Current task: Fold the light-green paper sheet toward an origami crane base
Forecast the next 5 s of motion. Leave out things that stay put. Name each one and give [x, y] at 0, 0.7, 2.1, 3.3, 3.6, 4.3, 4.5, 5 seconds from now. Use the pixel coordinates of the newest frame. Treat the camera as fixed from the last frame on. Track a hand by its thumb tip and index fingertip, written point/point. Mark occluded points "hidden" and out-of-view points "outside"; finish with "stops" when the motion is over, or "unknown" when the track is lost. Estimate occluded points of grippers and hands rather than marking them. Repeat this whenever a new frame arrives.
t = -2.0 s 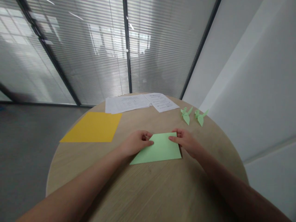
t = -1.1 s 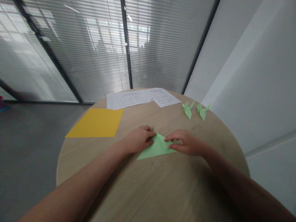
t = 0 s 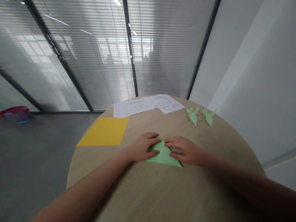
light-green folded paper sheet: [163, 155] [170, 158] [168, 158] [165, 160] stops
left hand: [156, 153]/[161, 141] [157, 154]/[162, 143] [160, 157]/[162, 145] [160, 162]/[163, 145] stops
right hand: [170, 154]/[164, 147] [179, 149]/[178, 137] [180, 153]/[178, 154] [176, 162]/[169, 157] [175, 161]/[168, 156] [175, 164]/[165, 155] stops

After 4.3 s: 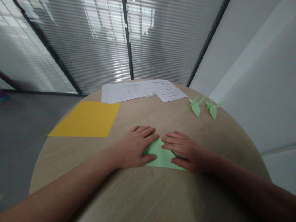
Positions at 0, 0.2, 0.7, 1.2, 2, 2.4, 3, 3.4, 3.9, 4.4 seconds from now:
left hand: [154, 158]/[159, 137] [154, 158]/[159, 137] [154, 157]/[162, 139] [160, 158]/[163, 142] [163, 159]/[162, 140] [162, 158]/[163, 139] [163, 158]/[164, 138] stops
right hand: [172, 161]/[162, 150] [173, 160]/[162, 150] [173, 160]/[162, 149] [173, 162]/[162, 150] [176, 165]/[166, 153] [178, 169]/[167, 153] [181, 165]/[168, 152] [181, 163]/[167, 153] [182, 163]/[166, 151] [185, 164]/[166, 151]

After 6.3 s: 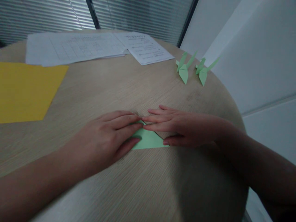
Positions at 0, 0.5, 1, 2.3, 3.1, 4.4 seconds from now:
light-green folded paper sheet: [144, 138] [144, 138] [145, 139] [139, 135] [128, 148] [126, 150]
left hand: [138, 139]/[143, 126] [137, 138]/[144, 130] [139, 140]/[144, 125] [135, 138]/[139, 117] [130, 130]/[125, 134] [119, 111]/[115, 128]
right hand: [164, 142]/[140, 130] [163, 144]/[143, 128] [163, 145]/[141, 129] [156, 137]/[149, 127] [143, 120]/[139, 121] [133, 136]/[142, 147]

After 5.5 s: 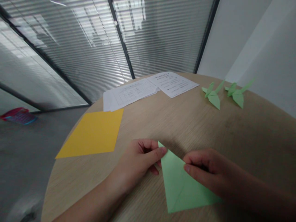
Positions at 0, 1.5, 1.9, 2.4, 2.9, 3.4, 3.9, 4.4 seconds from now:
light-green folded paper sheet: [181, 185] [183, 184] [184, 187] [187, 190] [186, 186] stops
left hand: [172, 151]/[165, 161] [167, 146]/[166, 159] [164, 145]/[163, 153] [155, 136]/[156, 147] [173, 151]/[166, 164] [168, 147]/[166, 156] [167, 145]/[163, 154] [164, 142]/[161, 154]

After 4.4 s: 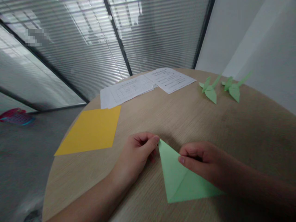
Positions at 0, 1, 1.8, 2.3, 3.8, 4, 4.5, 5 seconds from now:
light-green folded paper sheet: [181, 178] [181, 176] [180, 170] [176, 148] [177, 159] [179, 160] [179, 163] [178, 163]
left hand: [160, 137]/[158, 149] [158, 137]/[155, 145] [168, 140]/[163, 148] [168, 141]/[162, 141] [172, 161]/[173, 153] [172, 162]/[175, 148] [171, 165]/[171, 146] [171, 165]/[168, 145]
right hand: [177, 162]/[188, 171] [177, 160]/[186, 169] [178, 153]/[185, 162] [180, 134]/[180, 140] [187, 158]/[178, 153] [188, 160]/[178, 154] [181, 154]/[171, 146] [182, 154]/[171, 147]

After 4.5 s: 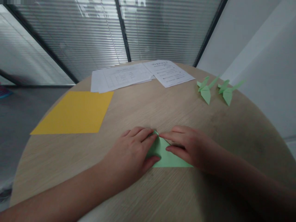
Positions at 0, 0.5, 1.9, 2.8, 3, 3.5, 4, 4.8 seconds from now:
left hand: [156, 157]/[159, 138] [156, 156]/[157, 137] [155, 149]/[158, 133] [156, 148]/[158, 134] [152, 146]/[157, 136] [154, 146]/[158, 138] [154, 145]/[157, 138] [162, 158]/[157, 136]
right hand: [168, 147]/[159, 139] [168, 148]/[159, 140] [168, 147]/[160, 142] [170, 151]/[159, 142] [169, 152]/[159, 144] [170, 152]/[159, 145] [168, 147]/[160, 144] [168, 148]/[161, 143]

